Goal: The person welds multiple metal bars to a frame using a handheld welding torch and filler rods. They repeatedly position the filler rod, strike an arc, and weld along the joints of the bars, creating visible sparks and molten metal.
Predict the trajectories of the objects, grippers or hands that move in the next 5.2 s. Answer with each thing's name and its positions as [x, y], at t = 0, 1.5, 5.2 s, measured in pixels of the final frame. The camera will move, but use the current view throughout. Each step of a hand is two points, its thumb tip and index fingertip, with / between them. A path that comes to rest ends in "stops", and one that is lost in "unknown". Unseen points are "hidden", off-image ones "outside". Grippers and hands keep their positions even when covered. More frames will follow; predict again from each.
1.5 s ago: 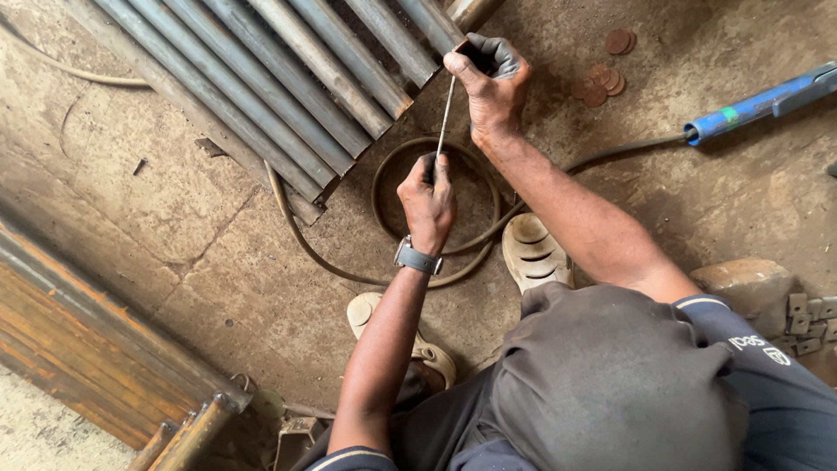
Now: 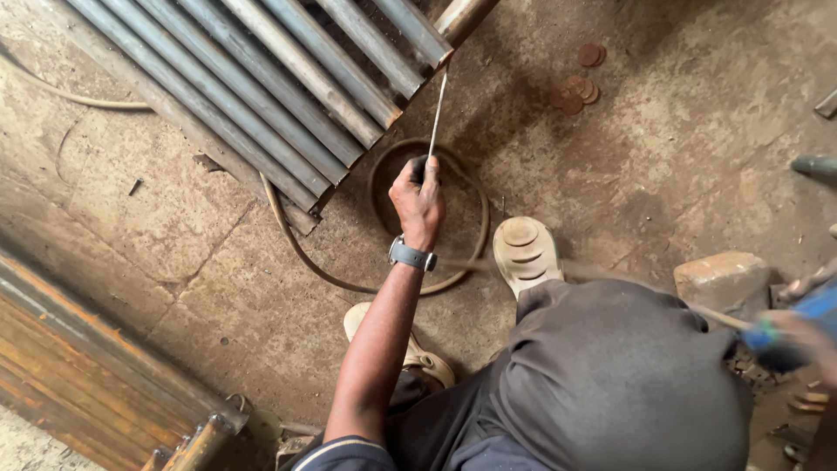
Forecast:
blue welding electrode holder: [800, 327] [720, 303] [732, 142]
thin filler rod: [434, 131] [436, 136] [310, 127]
left hand: [430, 160]/[429, 163] [434, 167]/[435, 168] outside
right hand: [779, 282]/[797, 254] [673, 347]/[772, 282] [570, 117]/[577, 98]

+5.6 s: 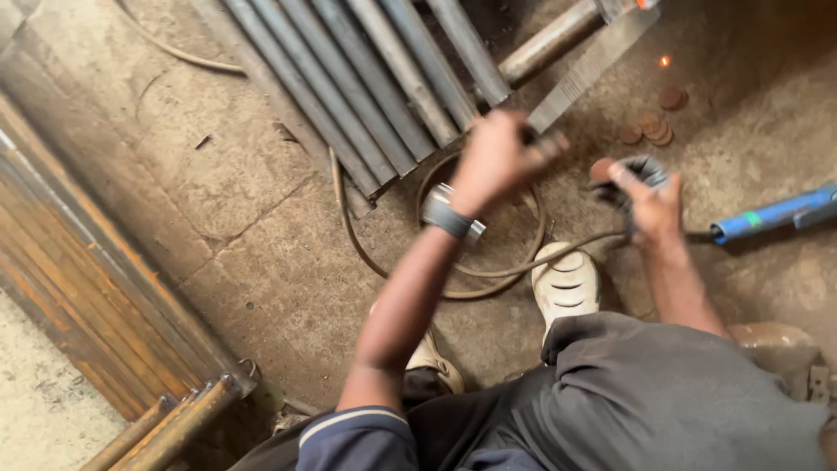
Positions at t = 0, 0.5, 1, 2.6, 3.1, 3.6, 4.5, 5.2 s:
blue welding electrode holder: [787, 213] [787, 213] [787, 213] [787, 213] [800, 271] [773, 353] [740, 383] [739, 379]
thin filler rod: [575, 81] [569, 128] [470, 194] [484, 176] [492, 173] stops
rusty metal disc: [603, 171] [557, 139] [508, 104] stops
left hand: [563, 139]/[540, 134] [549, 177]/[534, 174] [463, 213]/[463, 210] [480, 195]/[482, 206] [487, 195]/[487, 203] [487, 194]/[487, 205] [488, 194]/[492, 203] [492, 206]/[494, 210]
right hand: [617, 171]/[615, 170] [548, 193]/[554, 167] [498, 114]/[515, 98] unknown

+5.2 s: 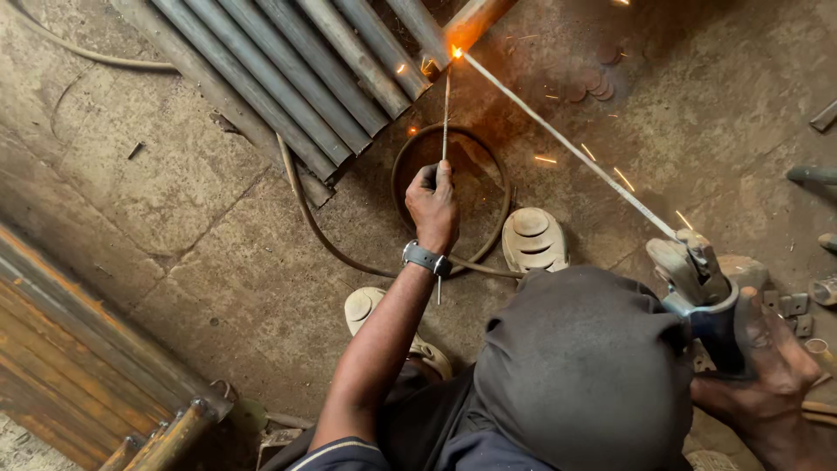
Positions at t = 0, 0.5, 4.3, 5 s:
blue welding electrode holder: [704, 298] [711, 301] [736, 126] [736, 126]
thin filler rod: [445, 137] [445, 139] hidden [364, 13]
gray steel pipe: [382, 46] [382, 46] hidden outside
rusty metal disc: hidden hidden [579, 97] [578, 134]
right hand: [679, 351]/[745, 292] [687, 346]/[718, 308] [575, 109]/[581, 84] [595, 125]/[597, 121]

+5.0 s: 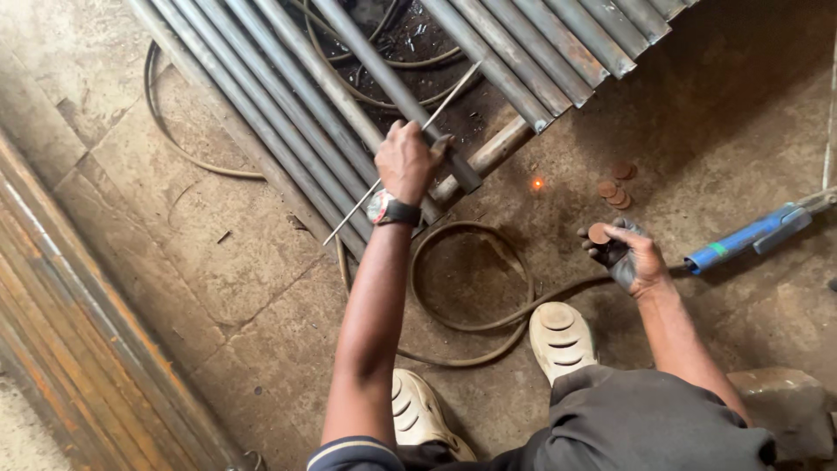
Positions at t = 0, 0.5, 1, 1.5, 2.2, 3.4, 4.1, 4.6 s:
blue welding electrode holder: [761, 234] [761, 234] [761, 234] [761, 234] [761, 234] [794, 247] [742, 425] [708, 405]
thin filler rod: [412, 141] [447, 119] [448, 150] [456, 252] [470, 234] [485, 229] stops
gray steel pipe: [396, 92] [448, 104] [470, 142] stops
rusty metal disc: [599, 234] [576, 201] [498, 174] stops
left hand: [446, 141]/[420, 139] [465, 122]/[452, 105] [442, 178]/[442, 172] [452, 274]/[453, 274] [461, 255]/[462, 256] [480, 248]/[481, 253] stops
right hand: [614, 228]/[616, 225] [573, 208]/[576, 192] [495, 182]/[507, 168] [485, 182]/[498, 169] [490, 178]/[498, 170] [823, 227]/[809, 223] outside/[772, 414] [671, 468]/[750, 394]

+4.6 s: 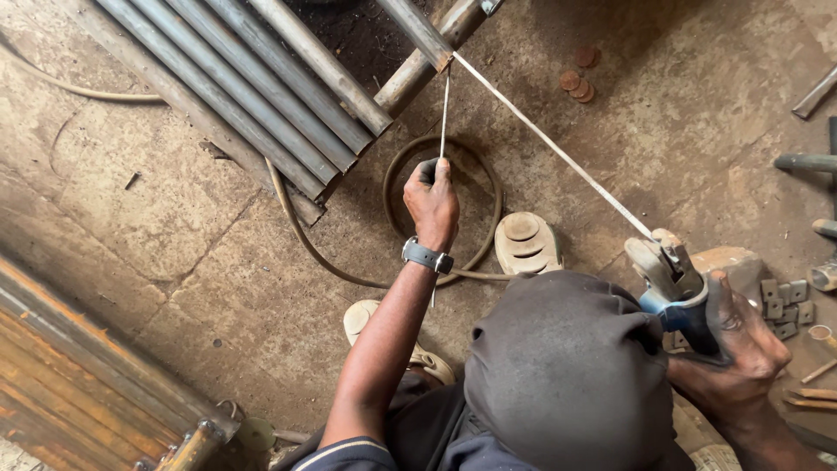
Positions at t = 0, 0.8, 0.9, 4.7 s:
thin filler rod: [443, 137] [443, 141] [443, 140] [313, 66]
left hand: [443, 159]/[445, 167] [444, 166]/[444, 177] [445, 164]/[445, 175] outside
right hand: [640, 353]/[720, 273] [667, 337]/[716, 270] [661, 340]/[720, 269] [653, 323]/[703, 270]

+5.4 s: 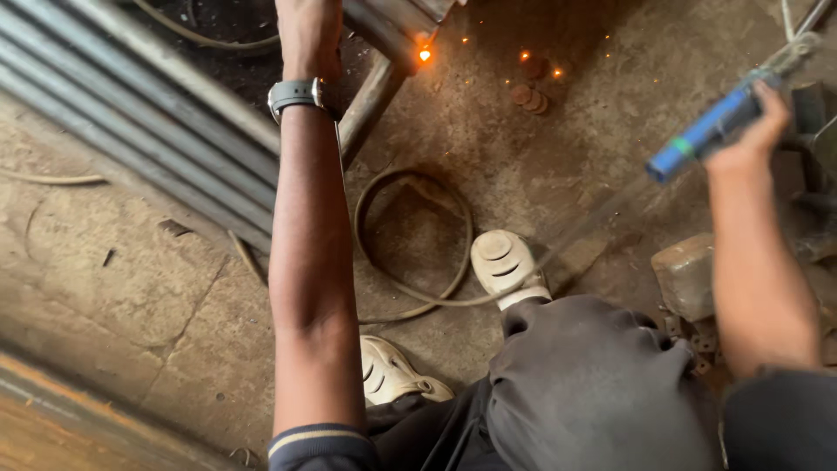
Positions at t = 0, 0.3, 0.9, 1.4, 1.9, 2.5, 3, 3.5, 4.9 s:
blue welding electrode holder: [722, 118] [677, 91] [672, 99] [672, 99] [672, 99] [672, 99] [672, 99] [672, 99] [663, 108]
thin filler rod: [340, 147] [332, 139] [269, 187] [215, 227] [283, 173] [267, 227] [274, 185] [363, 199] [388, 192]
pale steel pipe: [183, 68] [183, 68] [183, 68] [305, 134] [293, 91] [331, 120] [359, 106] [354, 112] [354, 112]
rusty metal disc: hidden hidden [537, 92] [537, 181] [500, 204] [412, 172] [377, 131] [382, 123] [382, 125]
right hand: [764, 79]/[753, 81] [714, 66]/[723, 70] [526, 99]/[547, 92] [539, 180]/[542, 174] [495, 211]/[497, 198] [409, 175]/[415, 152] [376, 140]/[386, 126] [377, 135]/[388, 124] [645, 93]/[678, 77]

